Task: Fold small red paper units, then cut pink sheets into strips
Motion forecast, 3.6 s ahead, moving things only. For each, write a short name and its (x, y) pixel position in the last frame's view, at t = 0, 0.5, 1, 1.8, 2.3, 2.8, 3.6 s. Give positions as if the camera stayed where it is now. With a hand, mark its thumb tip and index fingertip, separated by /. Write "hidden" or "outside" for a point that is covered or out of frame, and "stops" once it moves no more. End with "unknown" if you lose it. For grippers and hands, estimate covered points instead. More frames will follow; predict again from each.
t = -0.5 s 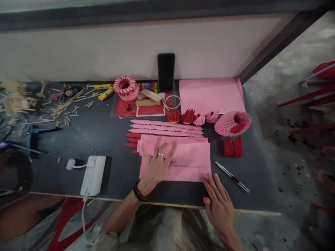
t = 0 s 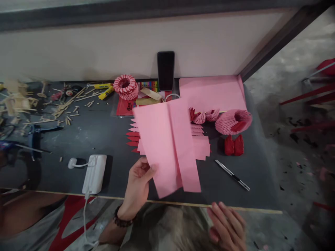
folded pink paper sheet: (169, 147) (169, 189) (173, 185) (179, 175) stops
left hand: (158, 167)/(156, 165) (175, 234)/(185, 227) (155, 194)/(167, 187) (150, 180)/(158, 167) (149, 181)/(149, 164) (150, 177)/(143, 159) (147, 183)/(155, 174)
right hand: (207, 227)/(201, 213) (210, 205)/(195, 196) (202, 200)/(197, 194) (211, 187)/(209, 187) (205, 181)/(205, 183) (204, 178)/(205, 178) (204, 175)/(206, 175)

